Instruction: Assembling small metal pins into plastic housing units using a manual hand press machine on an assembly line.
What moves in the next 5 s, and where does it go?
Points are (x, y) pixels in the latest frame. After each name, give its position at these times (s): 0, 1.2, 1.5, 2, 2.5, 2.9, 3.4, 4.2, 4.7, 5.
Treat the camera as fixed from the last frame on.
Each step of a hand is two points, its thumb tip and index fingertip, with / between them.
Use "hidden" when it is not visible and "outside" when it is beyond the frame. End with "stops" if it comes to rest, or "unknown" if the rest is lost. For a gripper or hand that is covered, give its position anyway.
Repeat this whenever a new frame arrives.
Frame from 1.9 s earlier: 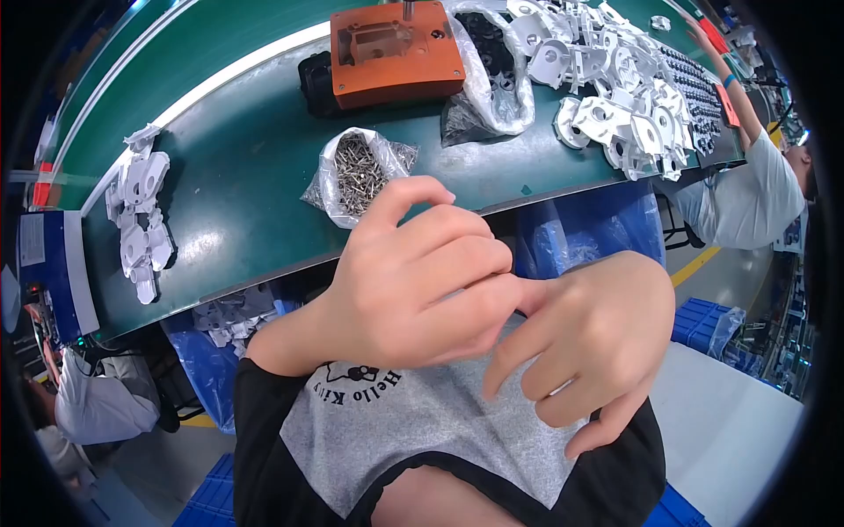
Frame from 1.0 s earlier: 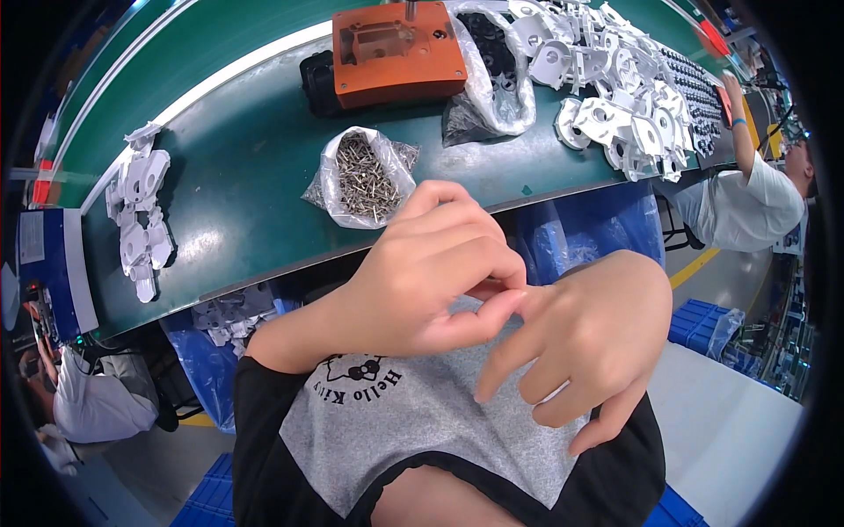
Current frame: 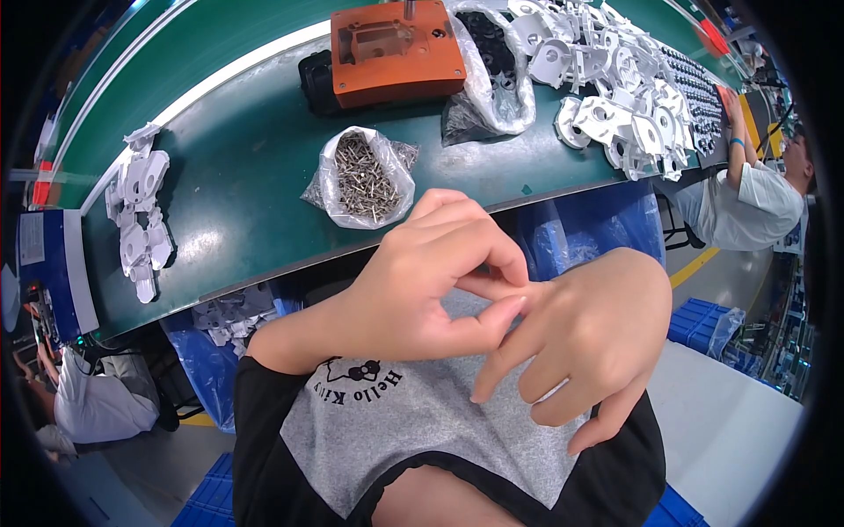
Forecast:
white plastic housing cover: (158, 238) (158, 238) (158, 238) (158, 238) (158, 238) (158, 238) (158, 238) (158, 238) (158, 237) (174, 215)
left hand: (493, 301)/(505, 284) (515, 321)/(525, 302) (514, 314)/(510, 311) (505, 306)/(501, 305) (498, 297)/(503, 286) (489, 307)/(501, 285) (484, 262)/(483, 251) (413, 217)/(413, 216) (149, 229)/(122, 232) (180, 219)/(163, 217)
right hand: (568, 443)/(562, 398) (599, 448)/(591, 405) (597, 448)/(592, 403) (592, 446)/(590, 398) (580, 441)/(585, 387) (581, 436)/(586, 383) (588, 401)/(562, 374) (580, 426)/(575, 380) (550, 108)/(552, 93) (517, 61)/(546, 50)

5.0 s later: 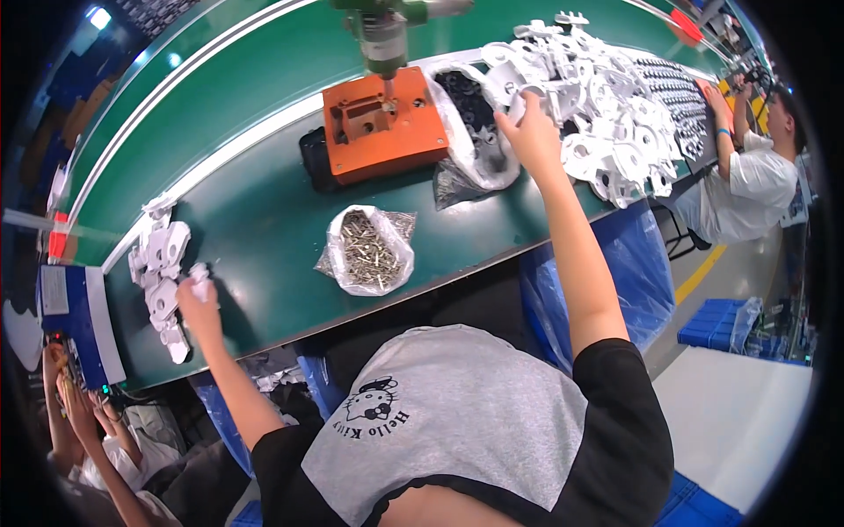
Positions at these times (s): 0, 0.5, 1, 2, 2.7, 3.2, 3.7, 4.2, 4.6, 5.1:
white plastic housing cover: (199, 279) (284, 232) (360, 234) (373, 176) (378, 108) (373, 112) (369, 112) stops
white plastic housing base with prongs: (520, 104) (500, 106) (380, 225) (374, 183) (390, 107) (377, 114) (370, 117) (363, 119) stops
small black plastic ring: hidden hidden hidden hidden hidden (428, 94) (396, 105) stops
left hand: (205, 284)/(189, 281) (259, 203)/(305, 189) (351, 204)/(350, 196) (381, 211)/(368, 180) (374, 129)/(373, 121) (400, 146)/(382, 121) unknown
right hand: (499, 114)/(525, 97) (522, 117)/(531, 109) (436, 186)/(422, 179) (415, 204)/(413, 169) (480, 138)/(486, 137) (431, 95)/(429, 86) (409, 108)/(405, 101) (409, 109)/(405, 104) (405, 117)/(402, 105) (404, 119)/(400, 105)

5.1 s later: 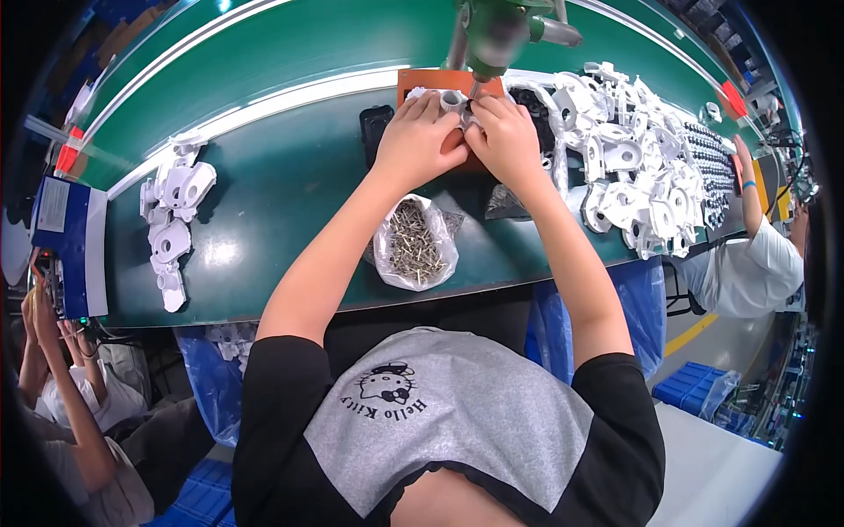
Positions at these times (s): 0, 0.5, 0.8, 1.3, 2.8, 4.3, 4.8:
small metal pin: hidden hidden hidden (411, 254) (479, 101) (473, 105) hidden
metal hand press lever: (561, 9) (561, 9) (561, 9) (561, 9) (561, 9) outside (593, 105)
right hand: (475, 122)/(474, 107) (475, 121)/(472, 106) (456, 193)/(458, 182) (419, 261)/(420, 253) (483, 101)/(482, 103) outside (563, 268)/(585, 254)

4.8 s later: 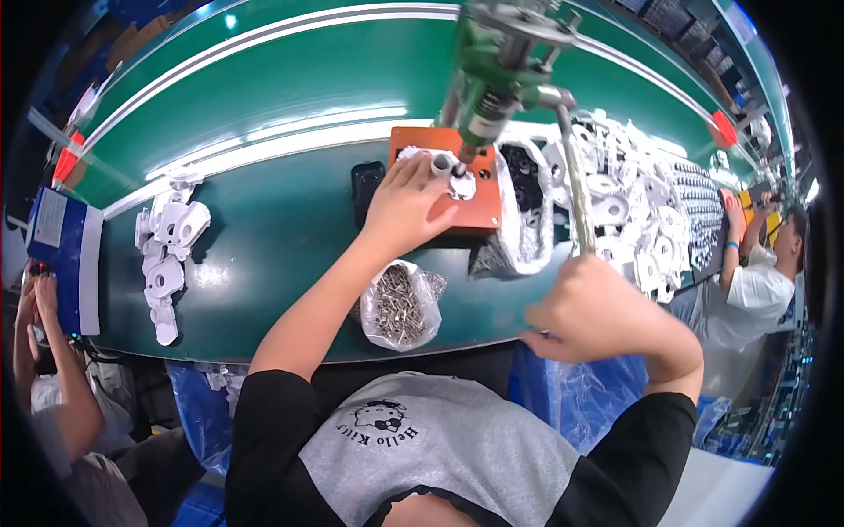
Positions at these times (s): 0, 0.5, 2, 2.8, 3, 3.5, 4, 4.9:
white plastic housing cover: (439, 169) (434, 168) (348, 56) stops
white plastic housing base with prongs: (460, 186) (444, 177) (349, 58) stops
metal hand press lever: (576, 184) (577, 71) (556, 62) stops
white plastic housing cover: (164, 324) (164, 324) (181, 304) (424, 295) (432, 292) (441, 286) (437, 192) (440, 170)
white plastic housing base with prongs: hidden (574, 218) (554, 235) (442, 294) (444, 294) (446, 288) (465, 191) (467, 180)
left hand: (448, 206)/(442, 181) (443, 199)/(427, 158) (196, 302)/(168, 299) (392, 280)/(413, 252) (413, 288)/(428, 260) (430, 287)/(420, 256) (439, 208)/(443, 192) (448, 189)/(451, 178)
right hand: (540, 333)/(562, 321) (626, 1)/outside (569, 227)/(576, 223) (460, 281)/(450, 240) (458, 279)/(452, 235) (451, 281)/(460, 242) (530, 221)/(533, 209) (543, 216)/(542, 207)

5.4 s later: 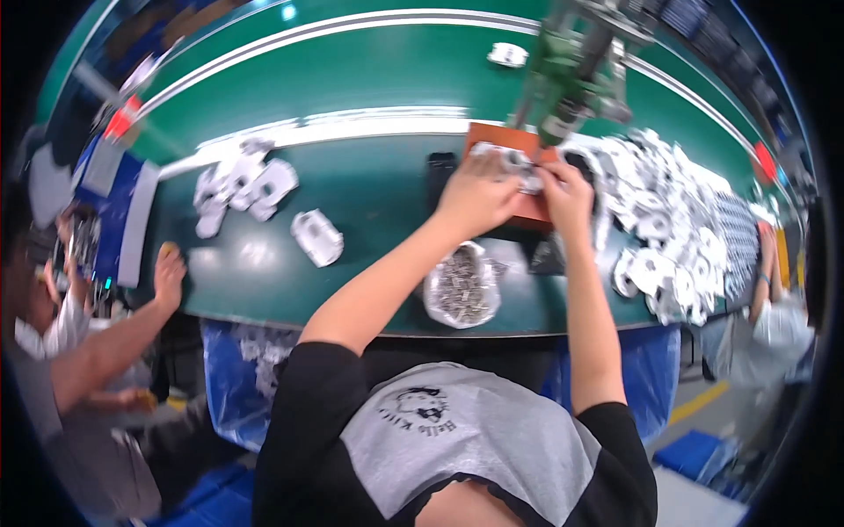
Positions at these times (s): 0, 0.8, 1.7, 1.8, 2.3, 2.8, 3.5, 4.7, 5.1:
white plastic housing cover: (513, 163) (518, 165) (502, 172) (503, 174) (502, 177) (501, 175) (500, 172) (500, 168) (490, 161)
white plastic housing base with prongs: (527, 179) (533, 181) (519, 189) (520, 190) (519, 193) (518, 191) (516, 188) (515, 184) (506, 176)
small black plastic ring: (534, 166) (528, 167) (517, 172) stops
small metal pin: hidden hidden hidden hidden hidden (476, 277) (541, 177) (533, 165) (531, 165)
right hand: (542, 170)/(543, 164) (533, 169)/(534, 166) (481, 290)/(479, 282) (482, 296)/(479, 290) (485, 297)/(485, 293) (483, 294)/(485, 291) (547, 179)/(546, 182) (533, 162)/(537, 160) (604, 44)/(596, 37)

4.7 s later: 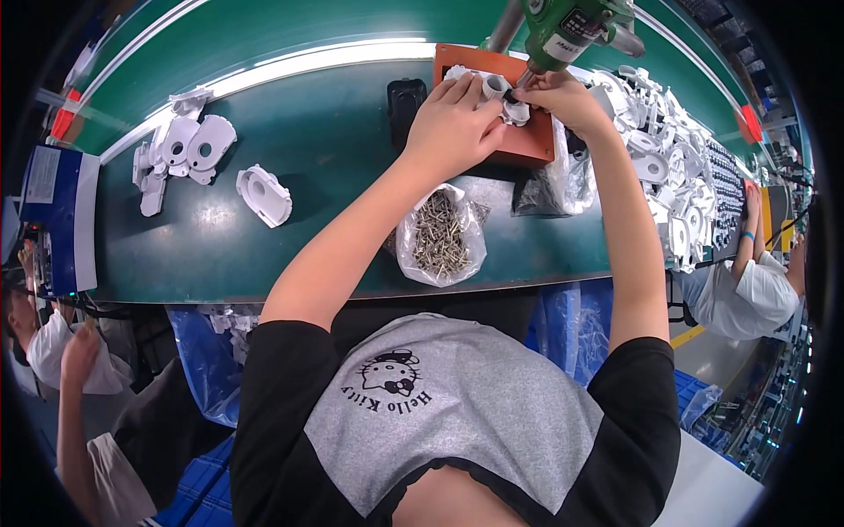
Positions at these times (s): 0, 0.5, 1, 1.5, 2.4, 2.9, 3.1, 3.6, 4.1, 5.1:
metal hand press lever: (630, 18) outside (645, 103) (679, 1) (636, 1) stops
white plastic housing cover: (493, 90) (478, 81) (484, 78) (483, 91) outside stops
white plastic housing base with prongs: (516, 112) (503, 102) (509, 101) (503, 108) outside stops
small black plastic ring: (510, 97) (510, 97) (510, 97) (492, 93) hidden hidden hidden hidden hidden hidden
white plastic housing cover: (264, 195) (264, 195) (264, 195) (264, 195) (264, 195) (323, 184) (503, 161) (526, 165) (547, 172) (563, 214)
white plastic housing base with prongs: hidden hidden hidden hidden (608, 100) (559, 154) (497, 163) (507, 145) (507, 157) (527, 228)
left hand: (496, 122)/(496, 97) (495, 126)/(491, 104) (481, 123)/(476, 104) (491, 110)/(475, 75) (315, 115)/(285, 85) (264, 152)/(265, 174) (363, 125)/(372, 136) (445, 166)/(440, 148) (479, 179)/(487, 147) (491, 243)/(550, 201)
right hand: (513, 88)/(517, 87) outside (645, 260)/(667, 258) unknown

